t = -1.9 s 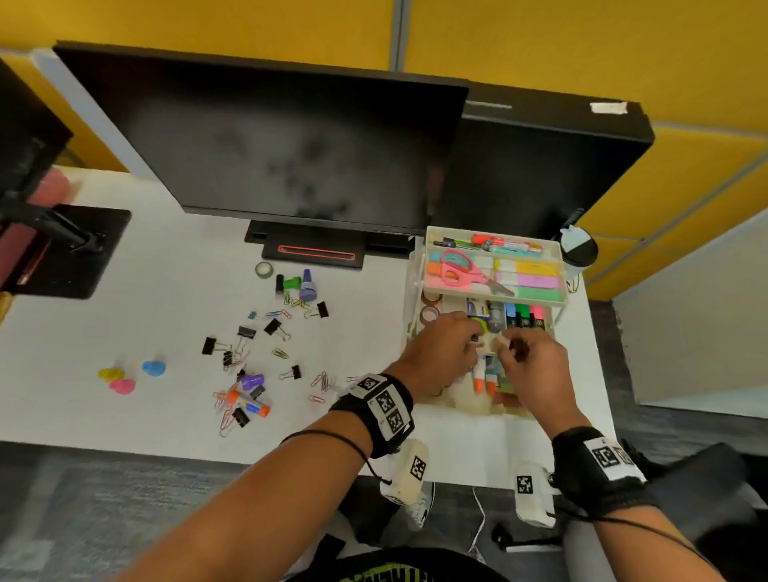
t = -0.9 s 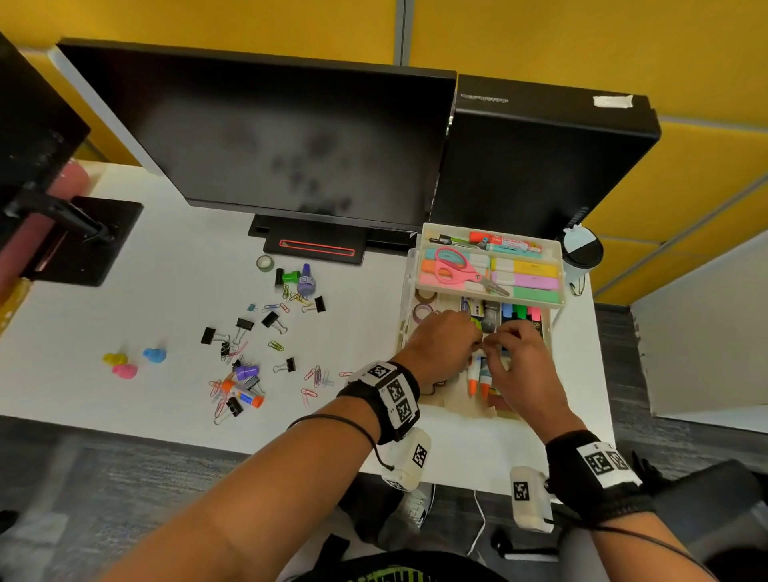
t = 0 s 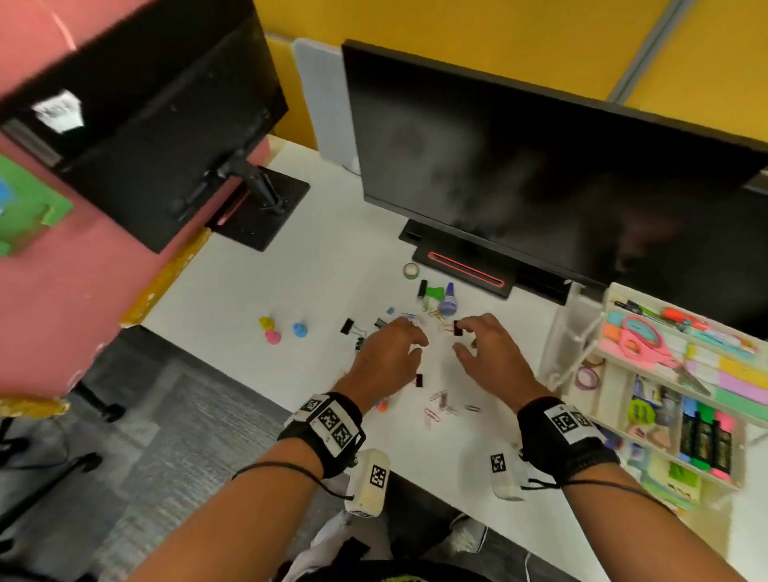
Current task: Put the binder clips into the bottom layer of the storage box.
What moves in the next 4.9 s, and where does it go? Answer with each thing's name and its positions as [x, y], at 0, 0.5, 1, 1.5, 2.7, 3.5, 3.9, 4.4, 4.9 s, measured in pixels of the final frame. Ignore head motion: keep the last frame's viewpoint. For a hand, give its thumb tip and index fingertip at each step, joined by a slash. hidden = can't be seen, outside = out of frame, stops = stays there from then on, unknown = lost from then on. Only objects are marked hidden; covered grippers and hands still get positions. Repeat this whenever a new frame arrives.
green tape roll: [410, 271] [410, 271] [419, 273] [467, 307] [396, 310] [463, 325] [546, 362] [595, 394] [583, 394]
small black stick: [422, 289] [422, 289] [422, 289] [422, 289] [422, 289] [426, 289] [472, 299] [563, 358] [574, 398]
left hand: [418, 351]/[426, 344] [338, 362]/[346, 356] [351, 338]/[360, 332] [419, 312]/[435, 287] [301, 312]/[303, 302] [422, 292]/[413, 286] [468, 303]/[462, 304] [556, 364]/[556, 351] [561, 404]/[567, 391]
right hand: [456, 346]/[459, 325] [399, 291]/[407, 273] [415, 278]/[418, 277] [461, 310]/[465, 309] [383, 315]/[389, 299] [452, 330]/[458, 311] [538, 371]/[547, 352] [595, 408]/[592, 395] [591, 408]/[593, 391]

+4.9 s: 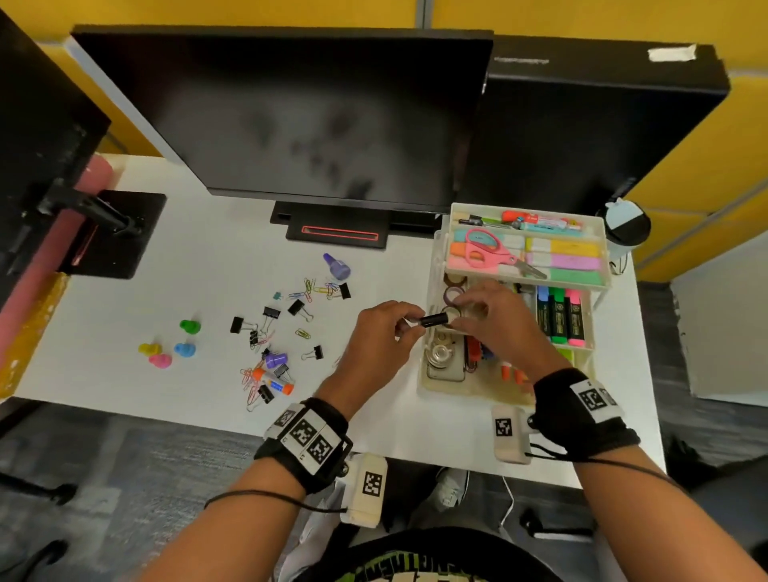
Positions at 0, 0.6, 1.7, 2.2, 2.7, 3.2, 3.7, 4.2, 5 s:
small black stick: [433, 319] [508, 372] [502, 398] [485, 387] [472, 383] [459, 379] [452, 381] [445, 383] [445, 383]
orange and blue glue stick: [274, 382] [274, 382] [274, 382] [274, 382] [274, 382] [274, 382] [274, 382] [274, 382] [311, 380]
left hand: [420, 329]/[423, 316] [490, 373]/[500, 364] [479, 380]/[485, 381] [414, 361]/[443, 357] [391, 365]/[418, 367] [412, 366]/[419, 362] [368, 361]/[376, 355] [238, 364]/[253, 352] [276, 394]/[263, 349]
right hand: [455, 323]/[454, 307] [570, 379]/[564, 370] [532, 392]/[522, 388] [493, 374]/[486, 375] [485, 387]/[477, 378] [456, 380]/[452, 377] [435, 374]/[435, 383] [306, 383]/[305, 371] [312, 386]/[317, 380]

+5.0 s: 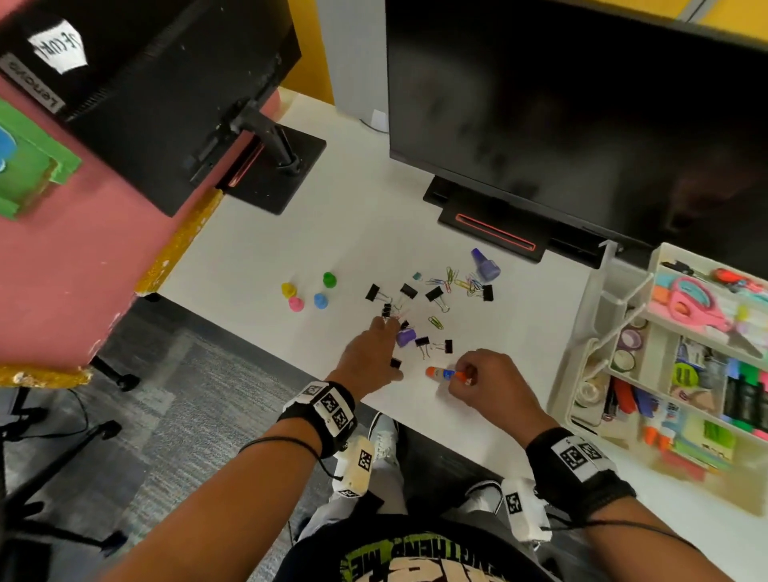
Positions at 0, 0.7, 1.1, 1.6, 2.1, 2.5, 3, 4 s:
orange and blue glue stick: [448, 374] [607, 424] [589, 425] hidden hidden hidden hidden [593, 426]
purple pushpin-shaped magnet: [406, 337] [432, 336] [485, 356] [365, 324] [324, 315] stops
black binder clip: [408, 290] [408, 290] [408, 290] [408, 290] [417, 297] [425, 303] [435, 310] hidden
left hand: [400, 374]/[396, 325] [426, 342]/[427, 330] [486, 365]/[495, 357] [370, 331]/[371, 323] [324, 318]/[324, 313] [351, 318]/[354, 302] [367, 305]/[380, 295] [402, 362]/[382, 349]
right hand: [452, 382]/[455, 377] [634, 435]/[633, 425] [614, 427]/[604, 426] [460, 358]/[454, 359] [396, 318]/[391, 310] [382, 314]/[389, 313] [435, 296]/[426, 293] [410, 337]/[429, 338]

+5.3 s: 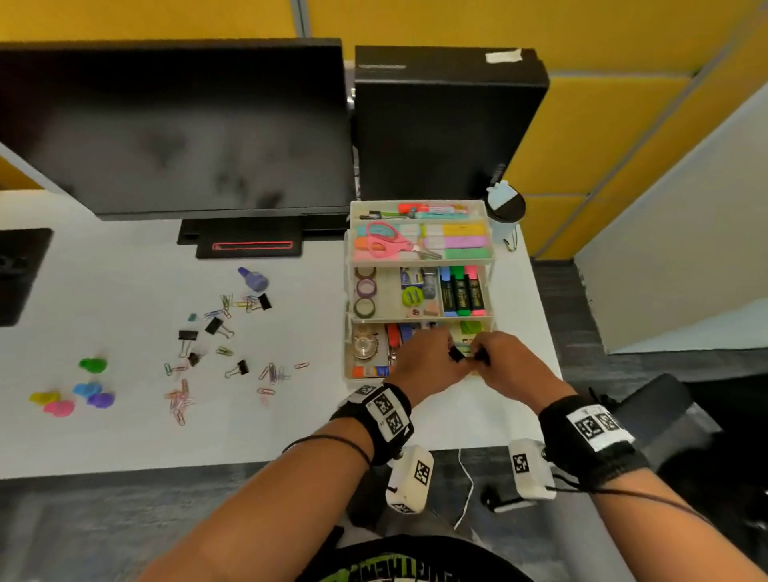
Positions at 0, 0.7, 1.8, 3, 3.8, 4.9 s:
black binder clip: [214, 325] [214, 325] [214, 325] [214, 324] [233, 324] [461, 353]
black binder clip: [264, 302] [264, 302] [264, 302] [266, 311] [267, 313] [480, 358]
black binder clip: [456, 354] [472, 363] hidden hidden hidden hidden
left hand: [471, 361]/[451, 355] [470, 368]/[470, 345] [158, 357]/[160, 337] [197, 332]/[194, 320] [230, 334]/[222, 321] [472, 366]/[453, 356]
right hand: [476, 360]/[476, 361] [476, 353]/[471, 343] [247, 371]/[237, 368] [264, 320]/[261, 300] [257, 323]/[260, 314] [494, 365]/[482, 352]

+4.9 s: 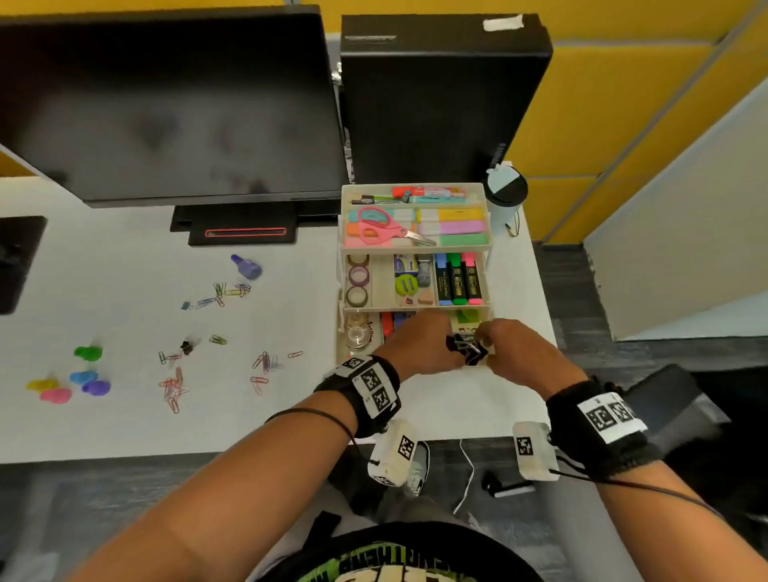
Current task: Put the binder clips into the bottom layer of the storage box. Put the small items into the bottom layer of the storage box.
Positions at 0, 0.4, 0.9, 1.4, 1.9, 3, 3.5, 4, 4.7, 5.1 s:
small black binder clip: [187, 347] [187, 347] [187, 347] [187, 347] [186, 348] [251, 324] [292, 318] [472, 333] hidden hidden
left hand: [466, 357]/[447, 347] [472, 362]/[469, 337] [360, 342]/[372, 327] [208, 381]/[219, 367] [158, 406]/[152, 375] [163, 326]/[184, 301] [218, 319]/[223, 313] [434, 347]/[434, 339] [409, 350]/[415, 340] [246, 372]/[235, 339]
right hand: [490, 355]/[479, 342] [504, 349]/[486, 333] [384, 334]/[381, 335] [242, 359]/[237, 345] [189, 354]/[175, 350] [249, 319]/[242, 316] [290, 315]/[286, 310] [478, 336]/[475, 333] [432, 337]/[427, 332] [284, 369]/[290, 330]

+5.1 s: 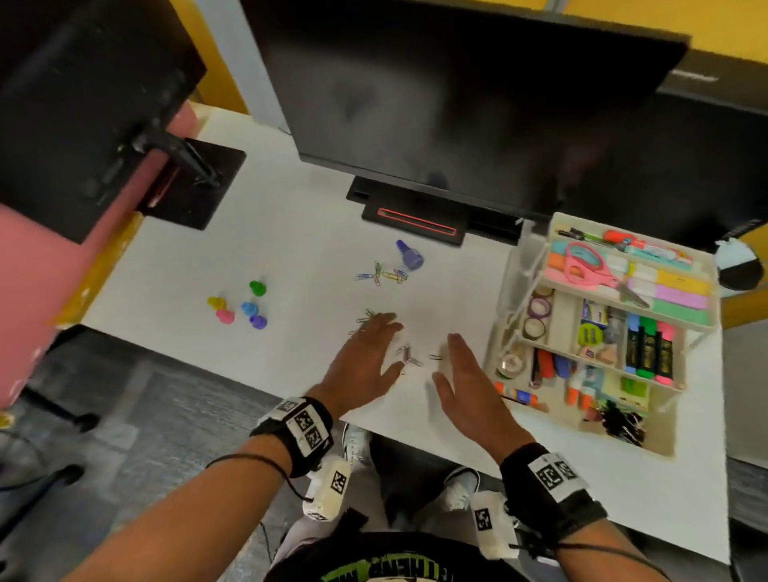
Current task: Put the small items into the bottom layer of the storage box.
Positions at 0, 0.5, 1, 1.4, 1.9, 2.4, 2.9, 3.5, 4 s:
bunch of colored paper clips: [349, 349] [359, 350] [361, 351] [362, 352] [362, 349] [371, 342] [379, 342] [375, 325] [456, 306]
bunch of colored paper clips: [407, 355] [381, 343] [377, 339] [374, 338] hidden hidden hidden [388, 335] [489, 313]
left hand: [403, 362]/[399, 326] [366, 380]/[341, 321] [362, 387]/[341, 322] [361, 387]/[340, 322] [361, 387]/[342, 321] [361, 360]/[368, 315] [359, 342]/[362, 348] [360, 318]/[367, 312] [457, 307]/[459, 296]
right hand: [439, 373]/[452, 336] [371, 363]/[398, 334] [375, 300]/[390, 276] [366, 288]/[369, 262] [370, 352]/[368, 327] [377, 346]/[365, 324] [380, 349]/[381, 333] [397, 330]/[394, 334] [495, 319]/[493, 315]

